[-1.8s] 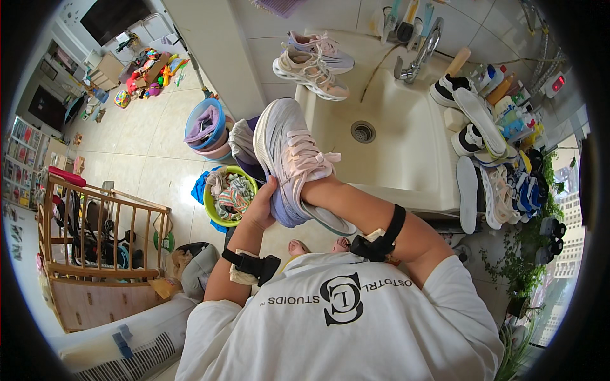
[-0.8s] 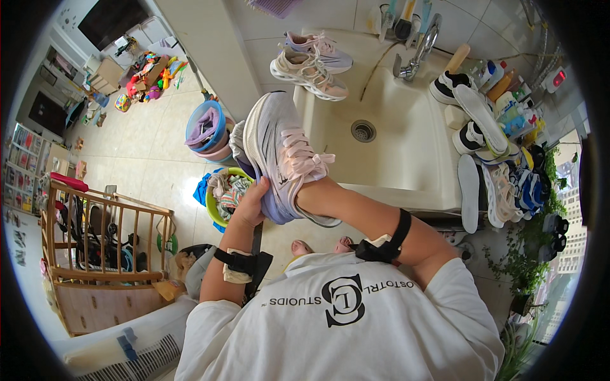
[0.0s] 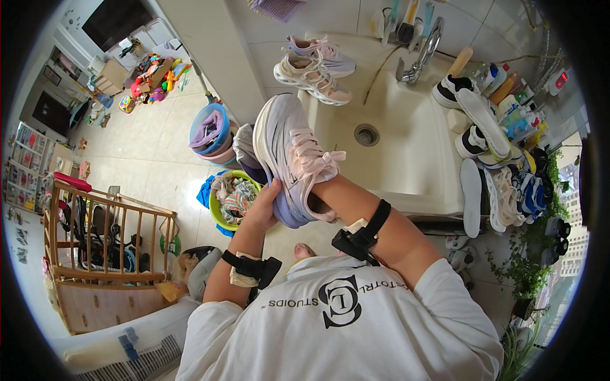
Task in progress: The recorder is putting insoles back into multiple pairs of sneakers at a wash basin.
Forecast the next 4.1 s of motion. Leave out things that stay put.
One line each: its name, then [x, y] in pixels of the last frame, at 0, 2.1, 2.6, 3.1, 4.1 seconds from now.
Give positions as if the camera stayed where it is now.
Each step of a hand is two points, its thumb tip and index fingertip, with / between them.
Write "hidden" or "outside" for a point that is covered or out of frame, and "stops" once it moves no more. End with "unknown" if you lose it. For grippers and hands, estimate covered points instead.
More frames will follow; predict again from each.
left hand: [275, 177]/[293, 174] [264, 181]/[288, 175] [271, 180]/[294, 173] [277, 181]/[301, 172] [260, 172]/[297, 167]
right hand: [274, 166]/[276, 156] [307, 214]/[302, 206] [307, 210]/[292, 190] [316, 223]/[308, 218] [315, 193]/[314, 185]

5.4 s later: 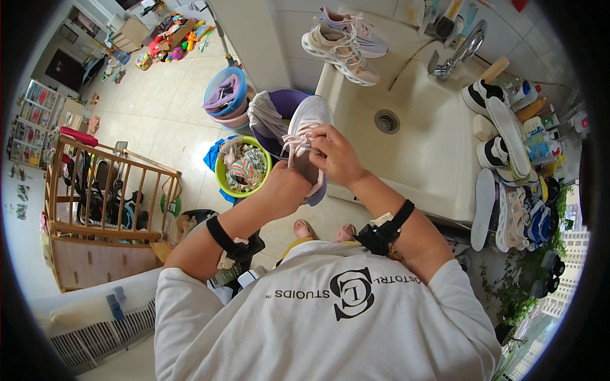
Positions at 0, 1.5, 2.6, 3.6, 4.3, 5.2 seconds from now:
white and lavender sneaker with pink laces: [308, 143] [324, 134] [377, 116] [359, 113] [354, 112] [349, 116]
left hand: [298, 198]/[299, 190] [306, 191]/[313, 187] [346, 190]/[348, 168] [346, 149]/[353, 122] [341, 155]/[350, 121] [345, 161]/[351, 138]
right hand: [313, 152]/[316, 147] [342, 144]/[328, 147] [373, 129]/[343, 128] [372, 133]/[344, 123] [366, 132]/[343, 123] [360, 133]/[334, 130]

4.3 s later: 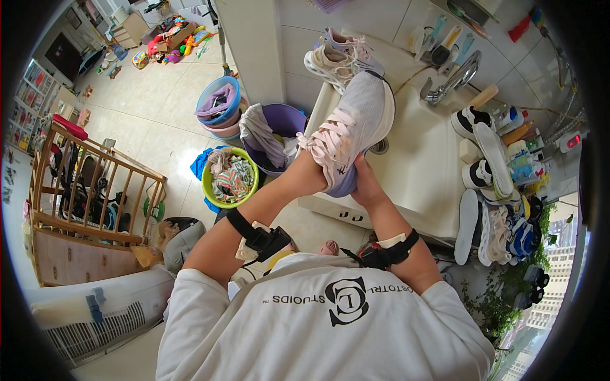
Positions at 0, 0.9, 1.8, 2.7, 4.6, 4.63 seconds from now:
white and lavender sneaker with pink laces: [351, 131] [345, 135] [337, 135] [339, 132] [304, 135] [303, 133]
left hand: [336, 171]/[347, 139] [339, 178]/[345, 156] unknown
right hand: [361, 151]/[338, 141] [355, 152]/[329, 147] [346, 152]/[322, 152] [360, 146]/[324, 141] [318, 184]/[309, 171] [317, 184]/[308, 170]

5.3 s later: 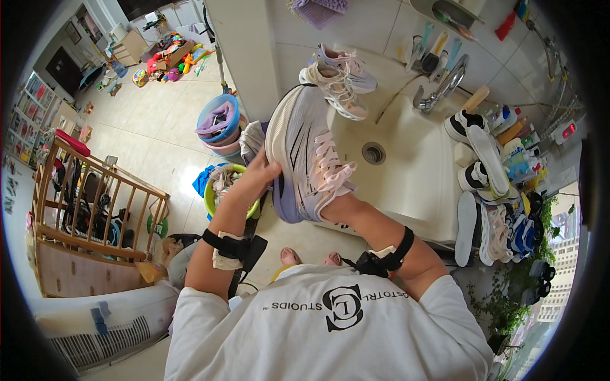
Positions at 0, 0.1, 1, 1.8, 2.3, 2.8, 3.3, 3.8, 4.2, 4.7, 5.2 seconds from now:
white and lavender sneaker with pink laces: [305, 155] [305, 157] [311, 171] [310, 171] [314, 174] [313, 174] [316, 170] [319, 173] [319, 170] [318, 168] [315, 172]
left hand: [283, 162]/[279, 135] [289, 175]/[295, 155] [301, 178]/[306, 170] [303, 174]/[307, 166] [303, 172]/[313, 169] [300, 171]/[312, 168] [305, 170]/[314, 166] stops

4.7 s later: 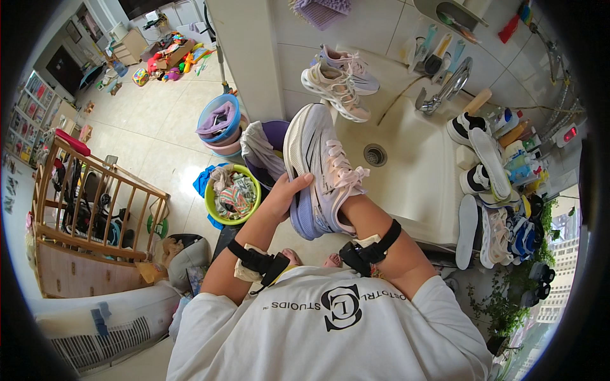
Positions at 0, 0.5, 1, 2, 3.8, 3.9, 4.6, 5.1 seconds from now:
white and lavender sneaker with pink laces: [319, 171] [316, 175] [318, 177] [285, 160] [295, 163] [296, 164] [310, 169] [309, 172]
left hand: [310, 176]/[316, 169] [306, 177]/[313, 172] [311, 182]/[315, 176] [260, 175]/[288, 155] [277, 169]/[297, 161] [278, 169]/[297, 161] [297, 175]/[309, 162] [297, 177]/[308, 165]

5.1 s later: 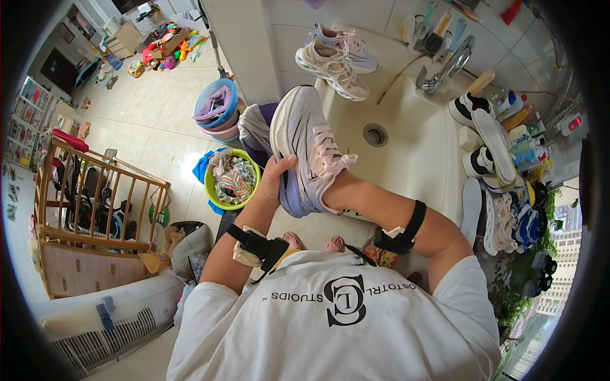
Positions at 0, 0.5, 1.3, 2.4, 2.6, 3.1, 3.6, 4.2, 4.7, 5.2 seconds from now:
white and lavender sneaker with pink laces: [306, 152] [303, 152] [302, 150] [308, 157] [297, 151] [287, 141] [328, 115] [320, 118] [322, 114] [320, 119]
left hand: [293, 157]/[305, 146] [288, 154]/[304, 147] [286, 151]/[303, 147] [293, 157]/[308, 151] [277, 156]/[302, 148] [249, 155]/[287, 133] [307, 199]/[311, 179] [322, 190]/[322, 181] [323, 185]/[329, 173] [321, 185]/[324, 177]
right hand: [301, 189]/[296, 171] [303, 188]/[296, 171] [310, 191]/[301, 178] [312, 203]/[300, 191] [329, 210]/[323, 210] [321, 212]/[304, 166] [328, 169]/[335, 140] [330, 156]/[333, 148] [335, 144]/[333, 145] [337, 149]/[334, 147]

